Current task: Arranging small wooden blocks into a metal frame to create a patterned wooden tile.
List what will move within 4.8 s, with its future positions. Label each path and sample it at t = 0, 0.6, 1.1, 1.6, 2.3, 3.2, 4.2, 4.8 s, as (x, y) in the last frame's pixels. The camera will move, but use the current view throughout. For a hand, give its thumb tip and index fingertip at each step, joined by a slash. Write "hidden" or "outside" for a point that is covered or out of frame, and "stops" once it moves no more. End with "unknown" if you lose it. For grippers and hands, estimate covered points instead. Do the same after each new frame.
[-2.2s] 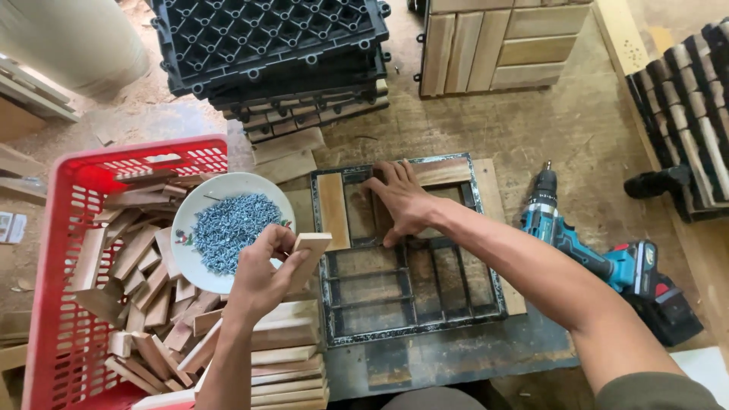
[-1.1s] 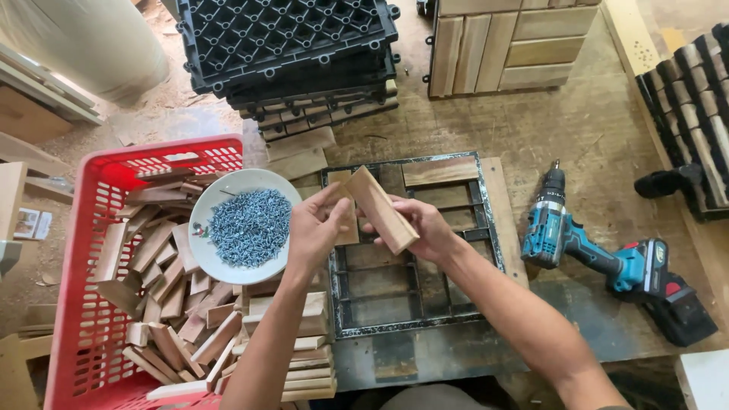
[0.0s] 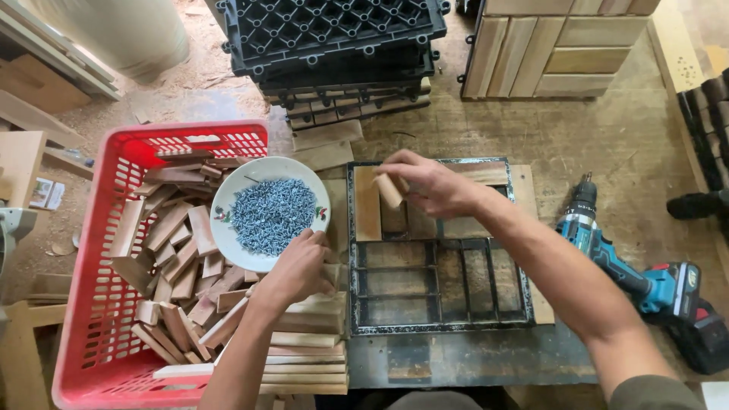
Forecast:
warm brown wooden block: (388, 190) (394, 205) (401, 186) stops
pinkish streaked wooden block: hidden hidden (346, 257) (380, 222) (465, 193) (470, 189) (465, 195) (458, 197)
pale yellow wooden block: hidden hidden hidden hidden (335, 298) (368, 248) (377, 244) (364, 216)
left hand: (329, 298)/(328, 268) (333, 275)/(331, 258) (354, 263)/(353, 250) (358, 181)/(353, 181) (351, 314)/(339, 302) (371, 212)/(368, 217) (409, 167)/(402, 188) (437, 214)/(425, 188)
right hand: (406, 197)/(375, 170) (404, 215)/(370, 185) (390, 237)/(385, 181) (397, 215)/(363, 220) (481, 204)/(465, 193) (484, 200)/(476, 176) (473, 207)/(463, 194) (467, 207)/(460, 195)

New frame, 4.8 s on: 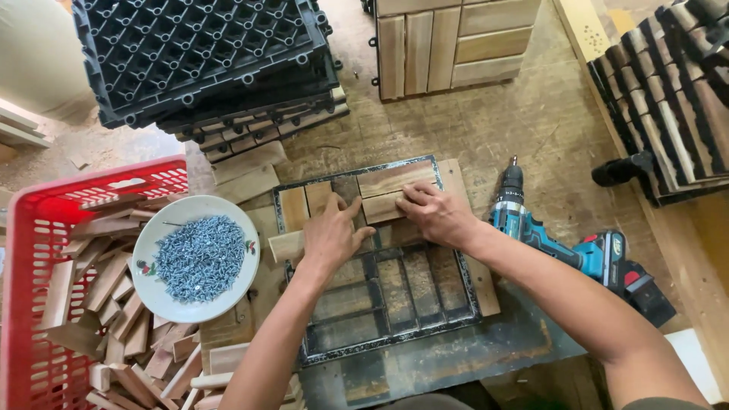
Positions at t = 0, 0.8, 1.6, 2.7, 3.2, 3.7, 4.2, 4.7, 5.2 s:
pinkish streaked wooden block: (394, 205) (399, 213) (401, 232) (400, 231) (400, 282) (397, 279) (381, 285) (323, 277) (329, 274)
pale yellow wooden block: (298, 244) (304, 240) (305, 238) (308, 236) (305, 245) (304, 241) (301, 228) (267, 245) (215, 344)
left hand: (372, 229)/(358, 202) (369, 253)/(351, 195) (367, 252)/(357, 193) (368, 254)/(358, 192) (365, 231)/(341, 193) (368, 233)/(343, 193) (353, 224)/(340, 195) (303, 247)/(289, 215) (312, 334)/(298, 280)
right hand: (404, 213)/(396, 203) (413, 223)/(406, 207) (412, 242)/(401, 235) (417, 241)/(409, 216) (391, 297)/(408, 268) (382, 285)/(398, 270) (377, 312)/(378, 280) (330, 288)/(314, 280) (358, 287)/(335, 273)

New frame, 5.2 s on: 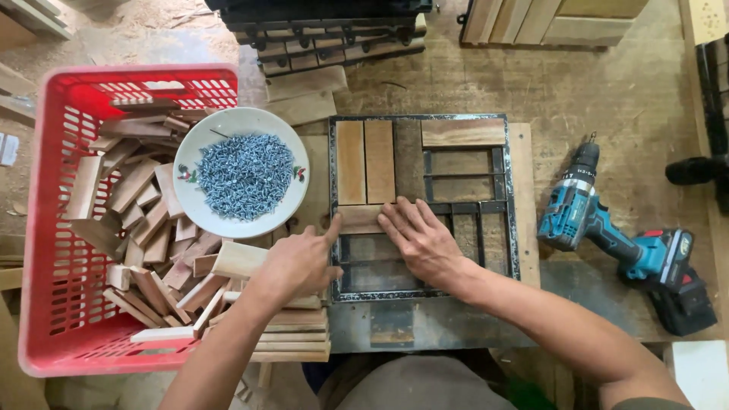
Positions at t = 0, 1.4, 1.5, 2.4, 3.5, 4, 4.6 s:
pinkish streaked wooden block: (371, 219) (405, 221) stops
pale yellow wooden block: (253, 263) (462, 157) (458, 156) (483, 152) (470, 162) stops
left hand: (349, 273)/(340, 218) (422, 237)/(409, 171) (425, 235)/(410, 170) (433, 177)/(428, 151) (418, 180)/(414, 139) (304, 302)/(296, 267) (285, 312)/(282, 297)
right hand: (401, 236)/(380, 218) (449, 175)/(444, 151) (448, 176)/(442, 150) (494, 174)/(490, 166) (488, 176)/(508, 160) (330, 296)/(323, 278) (325, 285)/(323, 277)

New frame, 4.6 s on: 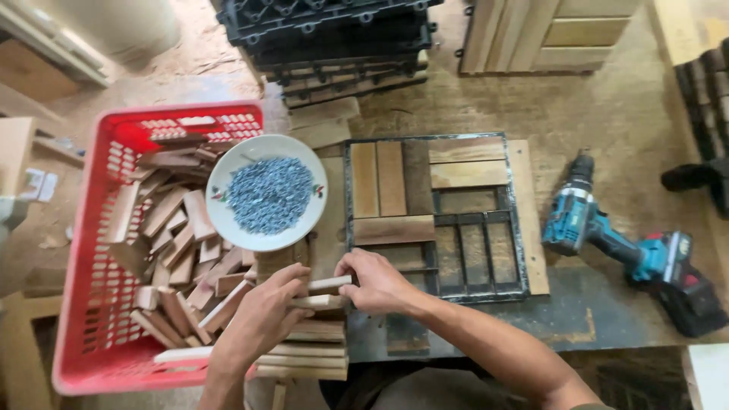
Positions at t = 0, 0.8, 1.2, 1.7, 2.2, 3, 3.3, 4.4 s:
dark tan wooden block: (328, 282) (463, 193) (471, 195) (467, 197) (465, 198) (466, 193) (478, 192) (478, 192)
reddish brown wooden block: (313, 302) (387, 208) (383, 202) (384, 201) (374, 200) (374, 200) (374, 200) (384, 200)
left hand: (304, 315)/(301, 300) (410, 222)/(400, 199) (404, 213)/(401, 197) (406, 211)/(404, 190) (438, 212)/(432, 189) (442, 237)/(444, 192) (429, 239)/(446, 191) (388, 235)/(371, 174)
right hand: (341, 288)/(340, 281) (462, 207)/(452, 189) (479, 205)/(470, 190) (470, 209)/(467, 198) (468, 212)/(458, 188) (467, 196)/(472, 166) (445, 156)/(451, 119) (410, 162)/(406, 148)

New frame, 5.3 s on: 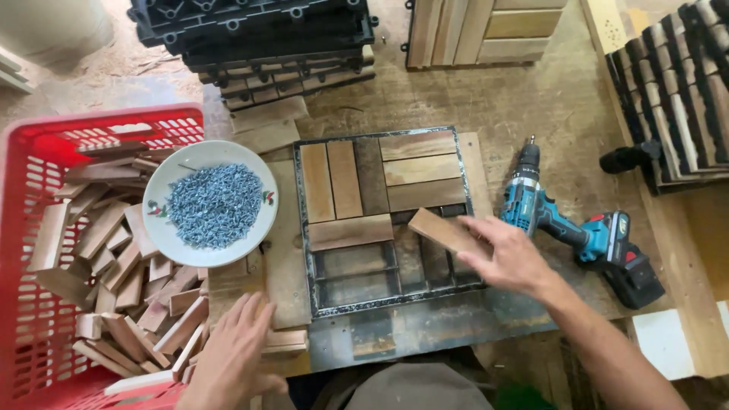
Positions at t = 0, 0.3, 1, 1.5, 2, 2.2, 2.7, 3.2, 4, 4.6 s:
reddish brown wooden block: (448, 233) (411, 254) (408, 243) (415, 253) stops
beige grained wooden block: hidden (277, 341) (337, 244) (347, 236) (393, 230) (378, 240) (427, 231) (464, 249) (432, 246) (440, 247)
light pink wooden block: hidden hidden hidden hidden (379, 218) (362, 219) (381, 244) (363, 245) (375, 234) (377, 236)
left hand: (285, 393)/(272, 302) (267, 361)/(263, 338) (338, 224)/(338, 223) (353, 216)/(348, 216) (408, 257)/(384, 215) (386, 218)/(375, 214) (389, 231)/(391, 215) (355, 222)/(367, 221) (391, 222)/(379, 213) (392, 226)/(379, 218)
right hand: (459, 256)/(457, 217) (403, 276)/(415, 244) (397, 268)/(409, 244) (416, 300)/(414, 242) (413, 294)/(411, 247) (412, 299)/(413, 248) (409, 258)/(426, 229) (482, 247)/(434, 244) (421, 258)/(439, 227) (460, 254)/(425, 233)

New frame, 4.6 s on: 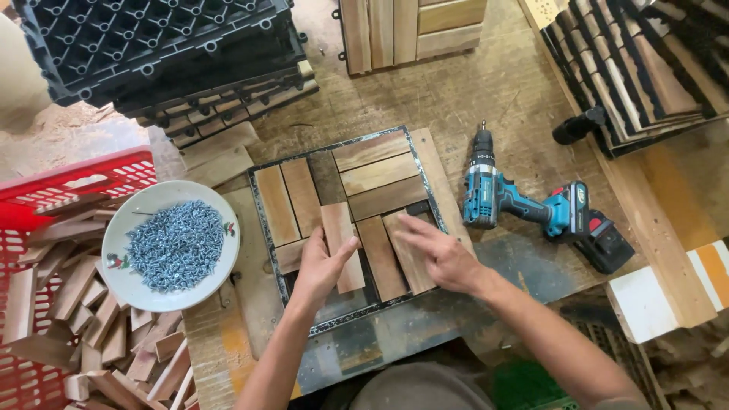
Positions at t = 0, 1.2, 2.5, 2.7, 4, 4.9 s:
light pink wooden block: (343, 247) (345, 241) (430, 224) (428, 222) (429, 228) (429, 228)
left hand: (354, 235)/(343, 228) (357, 233)/(345, 228) (422, 279)/(402, 227) (421, 285)/(403, 227) (428, 302)/(427, 235) (363, 240)/(365, 197)
right hand: (430, 249)/(391, 235) (416, 239)/(409, 205) (418, 241)/(440, 214) (418, 243)/(427, 214) (429, 283)/(429, 235) (366, 265)/(362, 236)

